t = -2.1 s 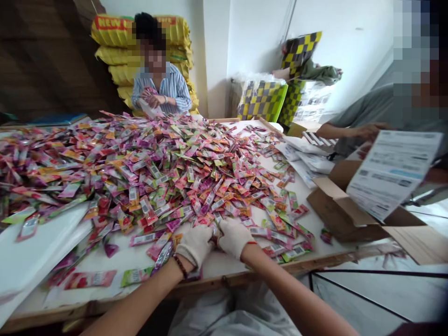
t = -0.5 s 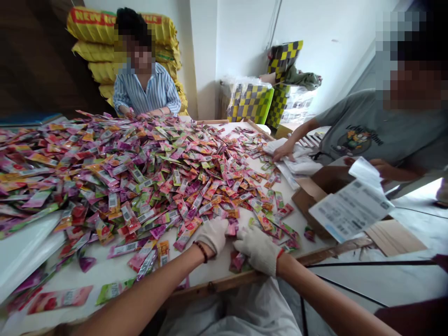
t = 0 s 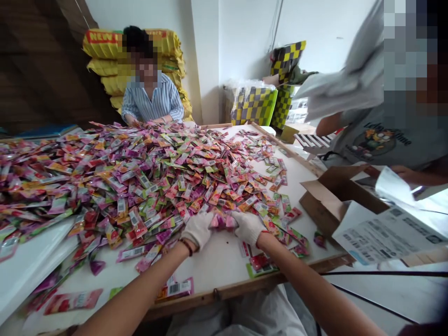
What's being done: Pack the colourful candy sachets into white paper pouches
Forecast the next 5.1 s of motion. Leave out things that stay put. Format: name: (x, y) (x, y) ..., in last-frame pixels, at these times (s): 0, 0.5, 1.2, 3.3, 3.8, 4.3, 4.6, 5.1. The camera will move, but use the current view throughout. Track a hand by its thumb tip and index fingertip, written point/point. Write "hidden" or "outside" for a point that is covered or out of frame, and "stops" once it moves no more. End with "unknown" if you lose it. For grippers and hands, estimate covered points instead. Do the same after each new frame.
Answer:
bunch of colourful candy sachets: (230, 222) (230, 229) (234, 238) (259, 254) (265, 231) (261, 233) (245, 248) (190, 235)
small handful of candy sachets: (216, 222) (215, 239) (203, 228) (189, 261) (194, 223) (188, 237) (193, 224) (152, 207)
left hand: (210, 226)/(213, 220) (215, 241)/(219, 236) (203, 231)/(199, 226) (179, 263)/(184, 256) (191, 234)/(194, 226) (183, 246)/(192, 231) (189, 225)/(192, 220) (161, 213)/(155, 205)
right hand: (237, 231)/(232, 218) (234, 235)/(236, 231) (241, 247)/(238, 233) (267, 259)/(264, 257) (264, 241)/(262, 233) (260, 243)/(256, 239) (253, 254)/(250, 244) (197, 233)/(194, 227)

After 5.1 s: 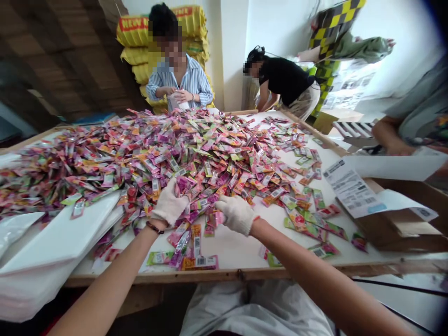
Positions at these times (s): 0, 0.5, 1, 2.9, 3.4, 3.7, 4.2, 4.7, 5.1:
bunch of colourful candy sachets: (216, 217) (251, 236) (230, 212) (233, 229) (229, 232) (231, 233) (238, 238) (240, 235) (240, 229)
small handful of candy sachets: (183, 188) (188, 214) (198, 201) hidden hidden hidden hidden hidden hidden
white paper pouch: hidden hidden hidden hidden hidden (154, 219) (202, 217) stops
left hand: (190, 194)/(185, 187) (194, 218)/(192, 206) (200, 207)/(199, 199) unknown
right hand: (222, 217)/(219, 211) (258, 238)/(252, 232) (235, 218)/(235, 212) (228, 224)/(228, 219) (223, 227)/(223, 222) (226, 228)/(229, 226) (242, 246)/(238, 227) (246, 245)/(245, 234) (236, 237)/(240, 231)

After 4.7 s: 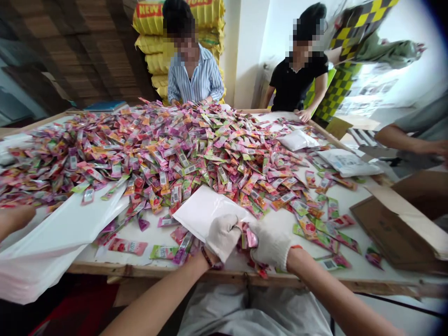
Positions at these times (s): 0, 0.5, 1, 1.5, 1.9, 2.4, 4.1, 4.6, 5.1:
bunch of colourful candy sachets: (247, 237) (248, 230) (246, 245) (248, 244) (247, 222) (264, 169) hidden hidden hidden
white paper pouch: (208, 215) (207, 214) (205, 215) (203, 215) (195, 225) (230, 216) (242, 256) (245, 263) (231, 272)
left hand: (241, 223)/(237, 235) (231, 225)/(233, 230) (239, 224)/(239, 226) (239, 228)/(240, 230) (232, 210)/(232, 213) (246, 169)/(233, 174) (242, 322)/(237, 332) (236, 302)/outside (185, 285)/(186, 265)
right hand: (254, 248)/(252, 236) (244, 239)/(247, 232) (242, 242)/(240, 232) (244, 229)/(244, 227) (256, 206)/(252, 203) (273, 173)/(271, 179) unknown

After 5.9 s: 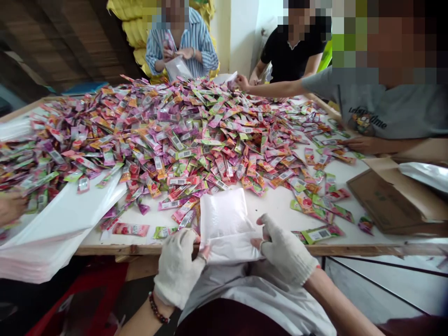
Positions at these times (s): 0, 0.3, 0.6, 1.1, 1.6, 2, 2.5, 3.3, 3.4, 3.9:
white paper pouch: (227, 226) (231, 224) (285, 117) (314, 115) hidden hidden hidden hidden hidden hidden
bunch of colourful candy sachets: hidden hidden hidden hidden (258, 205) (268, 181) (257, 195) (293, 191) (287, 189) (286, 195)
small handful of candy sachets: hidden hidden hidden hidden hidden (230, 199) (241, 215) (210, 171) (214, 174) (207, 181)
left hand: (207, 247)/(202, 245) (232, 283)/(230, 239) (194, 201)/(189, 185) (244, 246)/(245, 223) (245, 219)/(251, 217) (234, 200)/(235, 194) (238, 213)/(238, 210) (215, 177)/(215, 174) (218, 178)/(214, 178) (206, 185)/(208, 182)
right hand: (257, 238)/(258, 223) (241, 221)/(239, 219) (294, 150)/(291, 142) (267, 214)/(257, 199) (260, 200)/(260, 200) (268, 185)/(268, 183) (256, 198)/(257, 195) (289, 194)/(289, 187) (282, 194)/(287, 186) (286, 199)/(280, 186)

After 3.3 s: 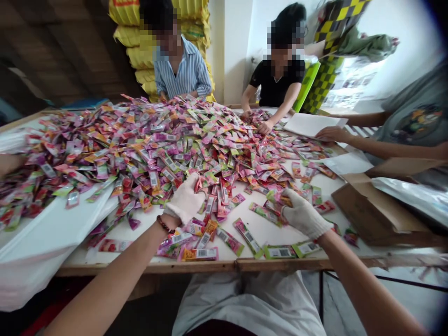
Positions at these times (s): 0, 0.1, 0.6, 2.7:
bunch of colourful candy sachets: (280, 203) (275, 202) (275, 207) (296, 235)
small handful of candy sachets: (201, 186) (205, 187) (199, 195) (182, 212)
left hand: (206, 191)/(206, 188) (209, 192)/(205, 192) (198, 199)/(199, 196) (184, 219)/(183, 213)
right hand: (277, 206)/(276, 200) (271, 207)/(275, 199) (274, 212)/(269, 199) (306, 235)/(294, 228)

